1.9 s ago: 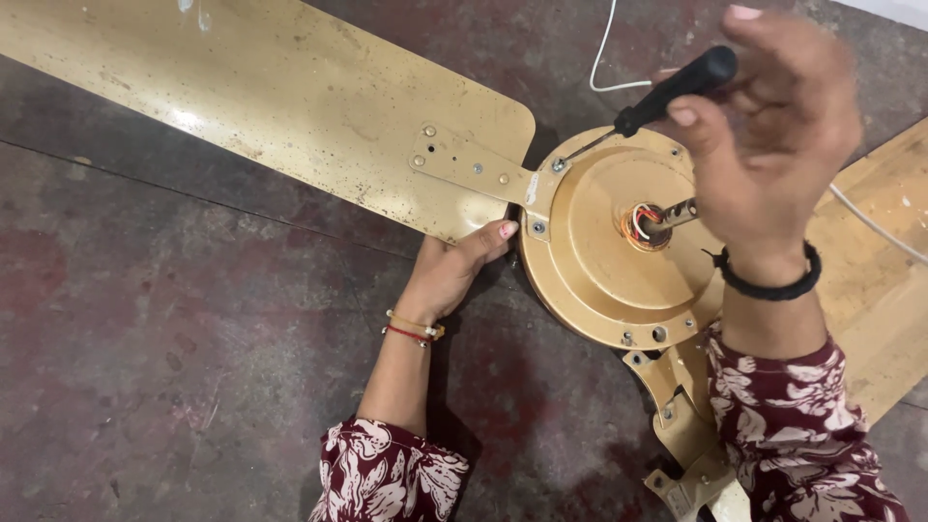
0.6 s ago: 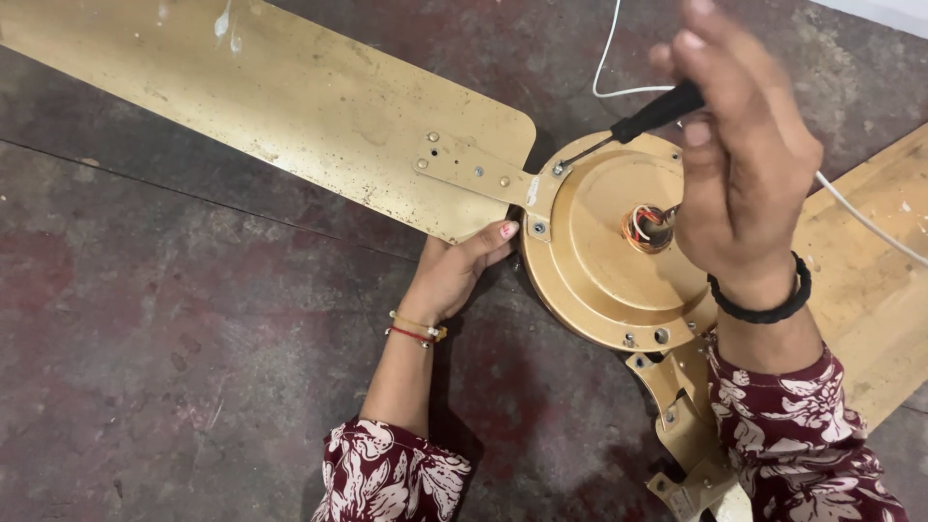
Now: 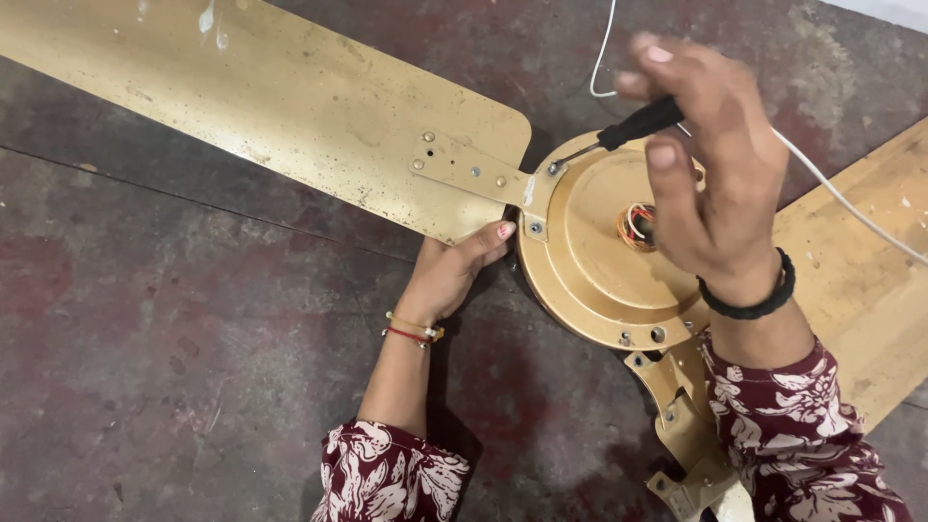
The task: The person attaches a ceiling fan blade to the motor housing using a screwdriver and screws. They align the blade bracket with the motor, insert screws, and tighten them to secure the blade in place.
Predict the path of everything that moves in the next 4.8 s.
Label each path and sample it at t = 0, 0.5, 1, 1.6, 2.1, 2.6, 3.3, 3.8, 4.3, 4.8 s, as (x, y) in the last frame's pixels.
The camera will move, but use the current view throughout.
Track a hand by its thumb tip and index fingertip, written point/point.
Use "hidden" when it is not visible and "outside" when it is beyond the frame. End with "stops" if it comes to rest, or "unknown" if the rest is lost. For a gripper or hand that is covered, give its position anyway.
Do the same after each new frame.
black-handled screwdriver: (631, 129) (638, 126) (625, 137) (640, 119) (648, 131) (651, 130) (645, 114) (650, 112) (637, 130) (638, 131)
right hand: (649, 125)/(663, 78) (656, 121)/(669, 70) (622, 138)/(648, 91) (684, 108)/(668, 55) (682, 107)/(679, 85) (649, 131)/(692, 58) (653, 113)/(681, 37) (655, 107)/(691, 53) (646, 132)/(666, 73) (675, 137)/(670, 62)

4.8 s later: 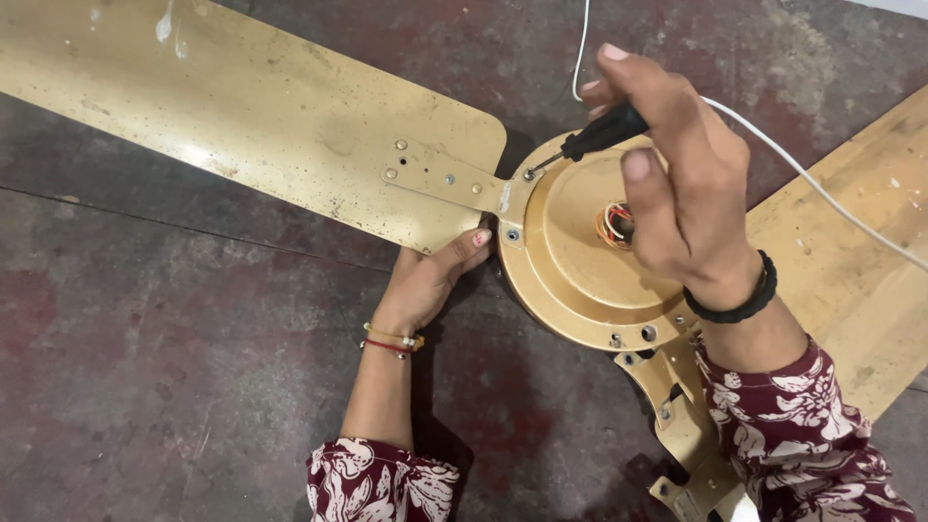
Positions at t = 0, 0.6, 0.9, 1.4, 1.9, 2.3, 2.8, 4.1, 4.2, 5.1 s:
black-handled screwdriver: (593, 136) (597, 130) (603, 142) (585, 150) (584, 148) (578, 160) (594, 141) (638, 127) (752, 107) (713, 114)
golden fan blade with bracket: (255, 116) (256, 116) (256, 116) (256, 118) (255, 121) (254, 120) (254, 122) (245, 129) (247, 131) (287, 163)
small silver screw: (529, 174) (529, 175) (531, 174) (530, 176) (529, 177) (529, 177) (529, 176) (530, 196) stops
left hand: (480, 235)/(471, 200) (478, 237)/(467, 200) (478, 237)/(467, 199) (478, 238)/(469, 201) (476, 238)/(467, 203) (476, 237)/(471, 205) (477, 235)/(475, 209) (486, 242)/(480, 205) (477, 246)/(472, 210) (454, 250)/(451, 208)
right hand: (632, 141)/(618, 66) (604, 137)/(619, 75) (593, 140)/(620, 73) (589, 151)/(597, 101) (595, 145)/(592, 108) (575, 169)/(577, 113) (601, 136)/(610, 87) (629, 117)/(673, 67) (682, 114)/(734, 57) (690, 119)/(711, 100)

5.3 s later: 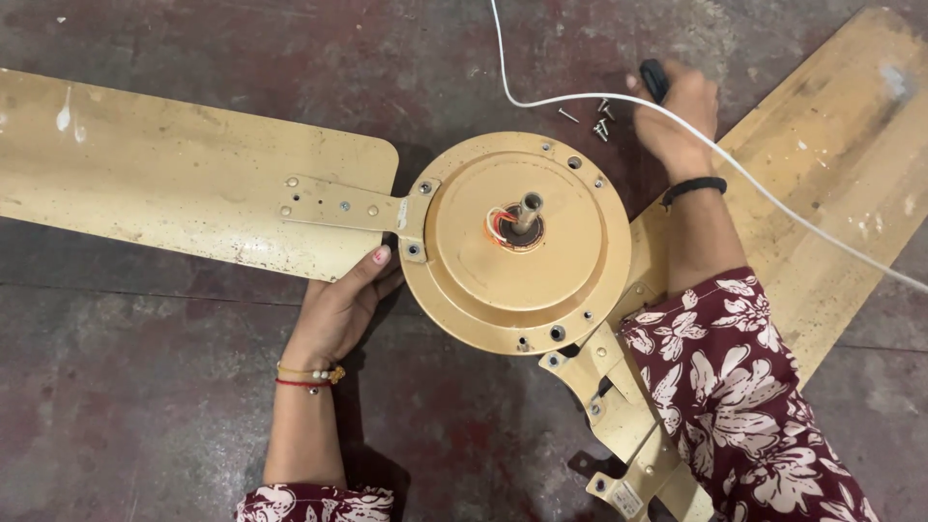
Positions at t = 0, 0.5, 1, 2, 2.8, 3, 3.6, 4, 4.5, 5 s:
black-handled screwdriver: (654, 81) (624, 112) (641, 99) (598, 107) (532, 191) (505, 202) (439, 226) (452, 195) (606, 117) (513, 196)
golden fan blade with bracket: (196, 183) (195, 181) (196, 181) (180, 183) (136, 156) (125, 158) (118, 157) (122, 164) (144, 163) (156, 160)
small silver screw: hidden (580, 109) (580, 109) (571, 115) (492, 208) (470, 219) (428, 251) (435, 257) stops
left hand: (379, 253)/(379, 215) (376, 251)/(375, 215) (374, 251)/(377, 219) (369, 253)/(371, 219) (396, 258)/(390, 221) (398, 259)/(396, 228) (397, 260)/(397, 227) (400, 260)/(398, 229) (403, 257)/(402, 228) (408, 257)/(406, 227)
right hand: (630, 77)/(648, 78) (608, 124)/(600, 103) (619, 110)/(628, 99) (576, 115)/(577, 96) (505, 218)/(502, 202) (471, 233)/(466, 208) (412, 264)/(430, 243) (420, 227)/(426, 204) (652, 29)/(590, 86) (488, 193)/(494, 194)

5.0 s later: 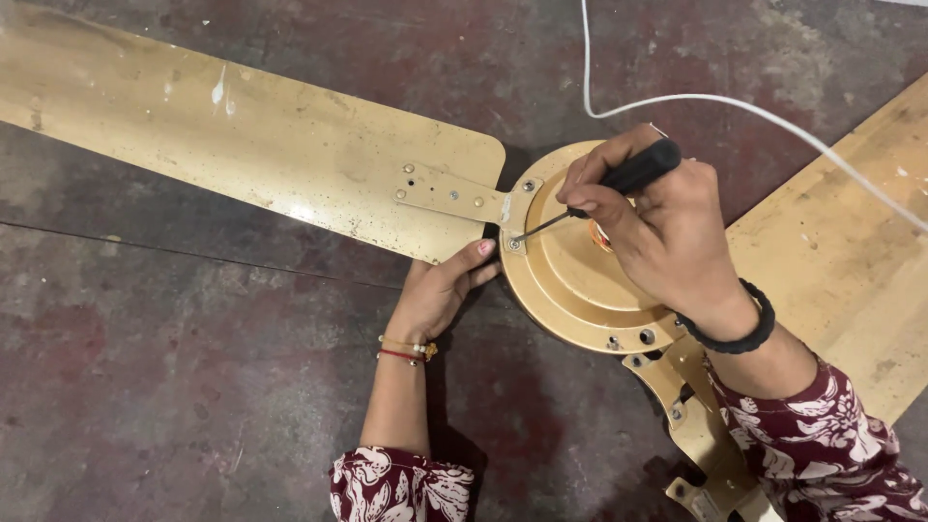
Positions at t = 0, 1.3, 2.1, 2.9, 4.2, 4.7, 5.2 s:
black-handled screwdriver: (609, 186) (598, 188) (510, 195) (529, 179) (680, 256) (661, 288) (753, 206)
golden fan blade with bracket: (258, 142) (258, 143) (260, 144) (257, 142) (278, 153) (329, 123) (343, 117)
round golden fan motor housing: (606, 246) (606, 246) (606, 246) (606, 246) (606, 246) (580, 241) (547, 238)
left hand: (482, 244)/(478, 214) (483, 243)/(476, 213) (482, 245)/(480, 217) (481, 242)/(478, 213) (472, 227)/(465, 199) (437, 205)/(416, 186) (427, 201)/(405, 180)
right hand: (582, 182)/(589, 183) (571, 175)/(625, 124) (505, 207)/(493, 164) (526, 168)/(520, 125) (644, 307)/(656, 229) (609, 354)/(632, 238) (711, 230)/(715, 191)

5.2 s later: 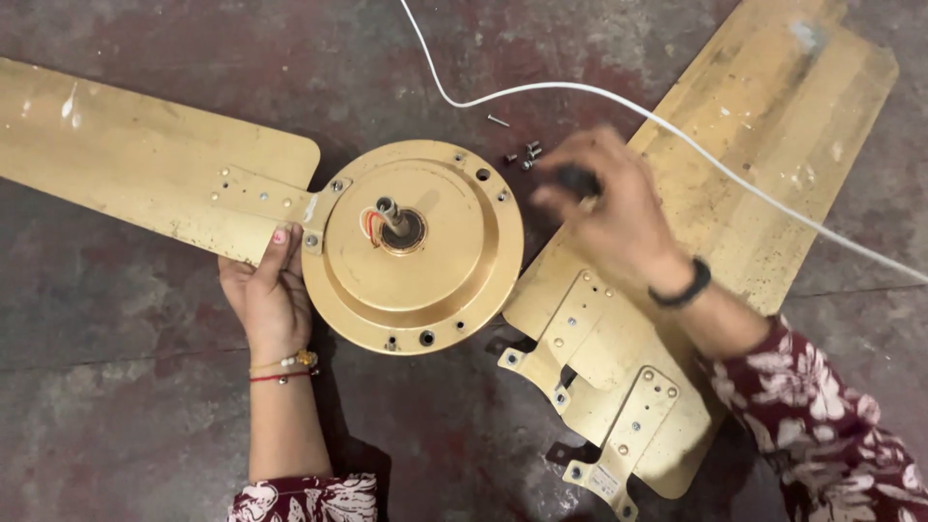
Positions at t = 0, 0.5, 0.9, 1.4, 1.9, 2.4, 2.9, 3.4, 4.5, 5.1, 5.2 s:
black-handled screwdriver: (577, 180) (494, 165) (568, 136) (560, 151) (552, 148) (559, 151) (686, 256) (736, 319) hidden hidden hidden
golden fan blade with bracket: (152, 162) (138, 158) (136, 149) (141, 146) (129, 127) (208, 104) (198, 213) stops
round golden fan motor housing: (412, 245) (410, 249) (406, 252) (407, 252) (422, 257) (439, 289) (450, 278) stops
golden fan blade with bracket: (682, 152) (682, 152) (682, 152) (682, 152) (682, 152) (682, 152) (682, 152) (686, 195) (716, 128) (718, 84) (716, 78)
left hand: (281, 232)/(256, 215) (273, 232)/(246, 215) (277, 235)/(239, 221) (281, 234)/(236, 219) (319, 239)/(224, 223) (340, 249)/(276, 208) (347, 284)/(270, 257) (593, 384)/(610, 350) (547, 268)/(609, 205) (521, 140)/(524, 99) (525, 156)/(528, 97)
right hand: (550, 209)/(543, 172) (482, 210)/(443, 136) (539, 150)/(510, 127) (555, 159)/(528, 136) (558, 162)/(526, 139) (564, 160)/(545, 141) (680, 279)/(669, 244) (692, 317)/(685, 335) (719, 161)/(691, 139) (740, 115)/(730, 124) (737, 122)/(723, 123)

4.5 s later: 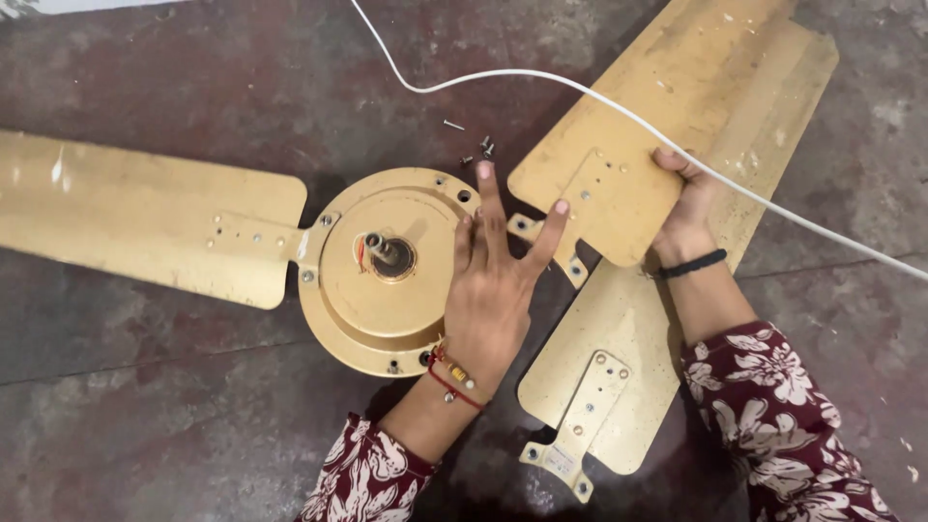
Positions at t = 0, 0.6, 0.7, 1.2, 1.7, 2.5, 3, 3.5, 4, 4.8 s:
golden fan blade with bracket: (660, 123) (663, 81) (661, 74) (656, 70) (655, 79) (657, 86) (655, 86) (682, 83) (649, 75) (699, 114)
small silver screw: hidden hidden hidden hidden hidden (439, 154) (450, 163) (462, 172) (474, 181) (483, 201)
left hand: (505, 258)/(556, 191) (478, 137)/(479, 98) (483, 153)/(483, 96) (471, 122)/(465, 100) (469, 102)/(461, 72) (425, 127)/(464, 116) (453, 200)/(450, 181) (463, 184)/(461, 115) (466, 172)/(466, 174) (487, 208)/(468, 190)
right hand: (662, 153)/(637, 133) (680, 110)/(672, 118) (677, 116)/(665, 117) (676, 105)/(675, 116) (675, 115)/(669, 125) (670, 129)/(662, 129) (655, 137)/(639, 114) (654, 136)/(645, 125) (635, 115)/(642, 93) (662, 165)/(666, 131)

